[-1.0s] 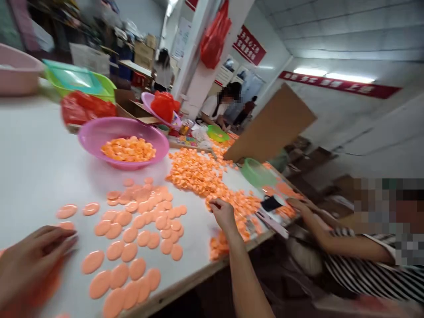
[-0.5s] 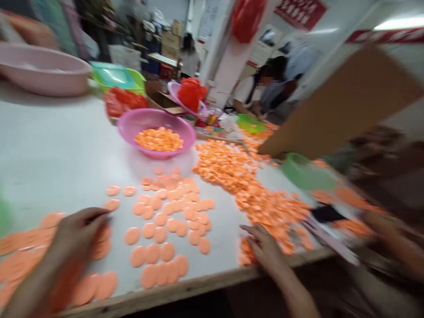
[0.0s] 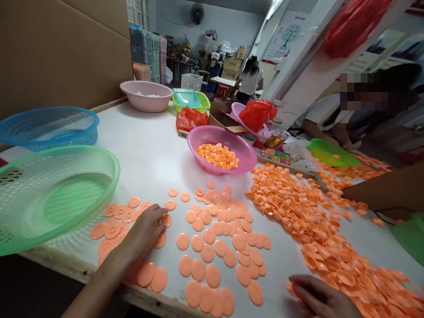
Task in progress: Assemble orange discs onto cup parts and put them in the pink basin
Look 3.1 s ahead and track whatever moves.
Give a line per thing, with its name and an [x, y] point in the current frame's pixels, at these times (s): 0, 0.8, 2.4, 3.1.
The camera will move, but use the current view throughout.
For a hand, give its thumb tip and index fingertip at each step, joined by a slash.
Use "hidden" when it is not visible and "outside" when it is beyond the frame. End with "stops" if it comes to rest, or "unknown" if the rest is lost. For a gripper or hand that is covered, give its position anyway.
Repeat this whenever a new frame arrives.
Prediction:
orange cup part: [292, 288] [169, 215] hidden hidden
orange cup part: hidden hidden [300, 254] [167, 228]
left hand: [161, 222]/[170, 216] [164, 215]/[168, 219] [172, 233]/[171, 220] [164, 229]/[169, 231]
right hand: [293, 276]/[292, 279] [175, 217]/[173, 219] [301, 250]/[297, 252] [174, 226]/[171, 228]

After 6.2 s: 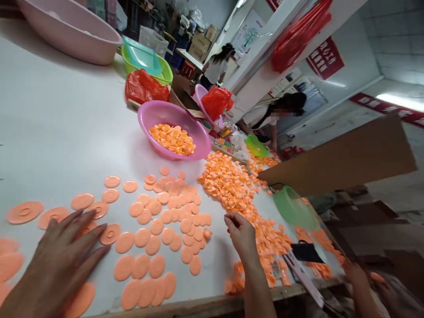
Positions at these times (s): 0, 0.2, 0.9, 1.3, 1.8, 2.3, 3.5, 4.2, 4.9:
orange disc: [110, 233] [110, 233] [110, 233] [103, 236] [97, 239] [103, 233] [158, 233] hidden hidden
orange cup part: hidden hidden [155, 226] [110, 233] [101, 236] [106, 231] [162, 231] hidden hidden
orange disc: hidden hidden hidden hidden hidden hidden hidden [112, 193] [108, 222]
orange cup part: hidden hidden hidden hidden hidden hidden hidden [201, 187] [112, 220]
right hand: [222, 215]/[222, 219] [217, 222]/[218, 230] [157, 223]/[159, 226] [116, 232]/[113, 237] [115, 231]/[112, 237] [111, 234]/[110, 238] [159, 231]/[157, 224] [203, 187]/[201, 186] [120, 216]/[116, 221]

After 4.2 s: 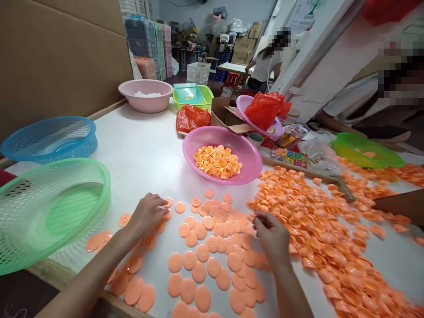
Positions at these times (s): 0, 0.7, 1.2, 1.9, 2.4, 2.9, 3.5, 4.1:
orange disc: [166, 214] [164, 238] [163, 239] [166, 233] hidden hidden hidden hidden
orange cup part: [252, 217] [166, 237] [169, 237] [168, 233] hidden hidden hidden hidden
orange disc: hidden hidden hidden hidden [148, 247] [162, 248] [159, 249] [158, 243]
orange cup part: hidden hidden hidden hidden hidden [287, 253] [162, 247] [161, 242]
left hand: [168, 207]/[170, 207] [162, 239]/[166, 243] [158, 231]/[165, 234] [164, 236]/[162, 243] [150, 246]/[154, 244] [163, 249]/[165, 238] [157, 251]/[164, 252] [158, 246]/[156, 255]
right hand: [254, 218]/[252, 216] [172, 235]/[169, 240] [174, 235]/[173, 239] [171, 236]/[167, 242] [239, 173]/[241, 169] [291, 255]/[291, 254] [167, 246]/[162, 252] [164, 244]/[163, 254]

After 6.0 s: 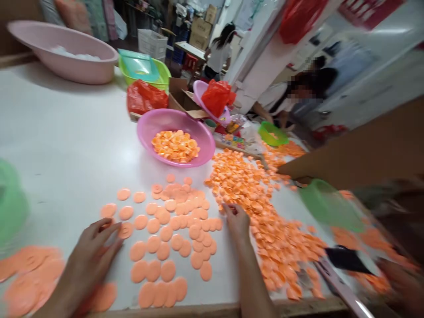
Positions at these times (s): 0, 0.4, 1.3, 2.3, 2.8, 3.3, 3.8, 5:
orange cup part: [223, 208] [164, 218] [125, 222] hidden hidden hidden hidden hidden
orange cup part: hidden hidden hidden hidden [151, 224] [123, 237] [122, 234] hidden
right hand: [227, 205]/[228, 209] [167, 217]/[170, 220] [131, 228]/[126, 233] unknown

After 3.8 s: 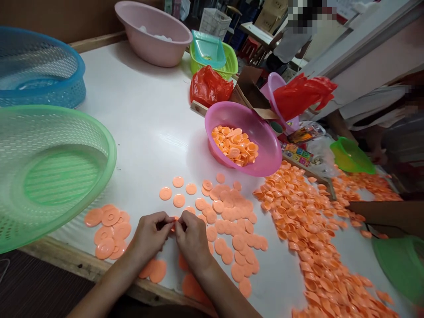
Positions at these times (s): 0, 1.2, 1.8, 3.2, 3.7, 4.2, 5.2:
orange cup part: hidden [270, 205] [199, 175] hidden hidden hidden hidden
orange cup part: hidden hidden hidden [308, 198] [287, 234] [178, 214] hidden
left hand: [174, 222]/[174, 225] [203, 177]/[203, 175] [196, 177]/[198, 177] unknown
right hand: [180, 221]/[181, 229] [271, 205]/[269, 206] [202, 174]/[201, 175] [312, 192]/[303, 191] [284, 227]/[280, 228] [184, 214]/[182, 216] [262, 169]/[261, 164]

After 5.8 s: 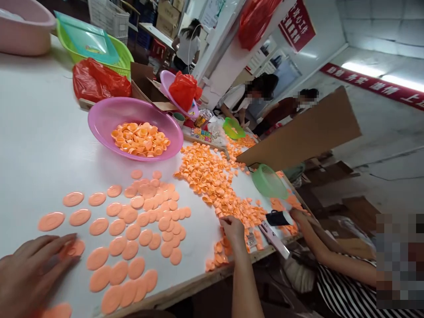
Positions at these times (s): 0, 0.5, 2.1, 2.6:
orange disc: [49, 274] [76, 257] hidden hidden
orange cup part: [222, 219] [199, 199] hidden hidden
right hand: [222, 220]/[220, 223] [194, 195]/[194, 197] [144, 143]/[149, 139] [216, 215]/[219, 210]

